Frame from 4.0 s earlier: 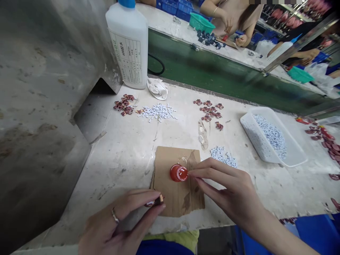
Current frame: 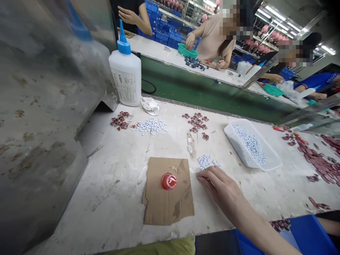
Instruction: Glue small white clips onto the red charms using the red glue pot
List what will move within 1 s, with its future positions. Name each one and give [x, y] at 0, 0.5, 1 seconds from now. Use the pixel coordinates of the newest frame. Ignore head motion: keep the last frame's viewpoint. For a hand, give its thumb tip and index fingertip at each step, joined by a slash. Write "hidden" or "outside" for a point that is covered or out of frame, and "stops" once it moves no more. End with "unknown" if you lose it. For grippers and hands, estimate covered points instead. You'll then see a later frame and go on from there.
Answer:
right hand: [204, 178]/[199, 180] [188, 183]/[183, 185] [185, 184]/[176, 185]

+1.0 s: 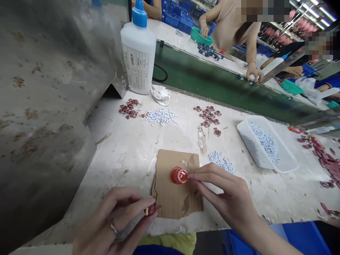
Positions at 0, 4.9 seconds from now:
left hand: [146, 210]/[152, 201] [149, 211]/[150, 194]

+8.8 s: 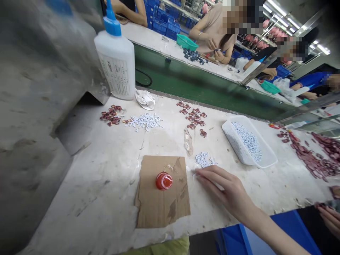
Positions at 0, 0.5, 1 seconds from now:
right hand: [204, 178]/[195, 174] [202, 178]/[192, 178] [197, 177]/[194, 180]

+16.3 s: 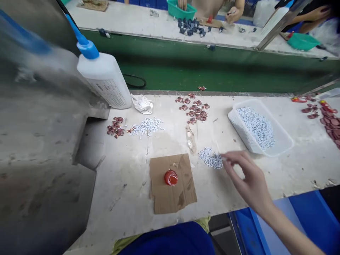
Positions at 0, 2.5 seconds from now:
right hand: [227, 163]/[222, 159] [186, 182]/[178, 184]

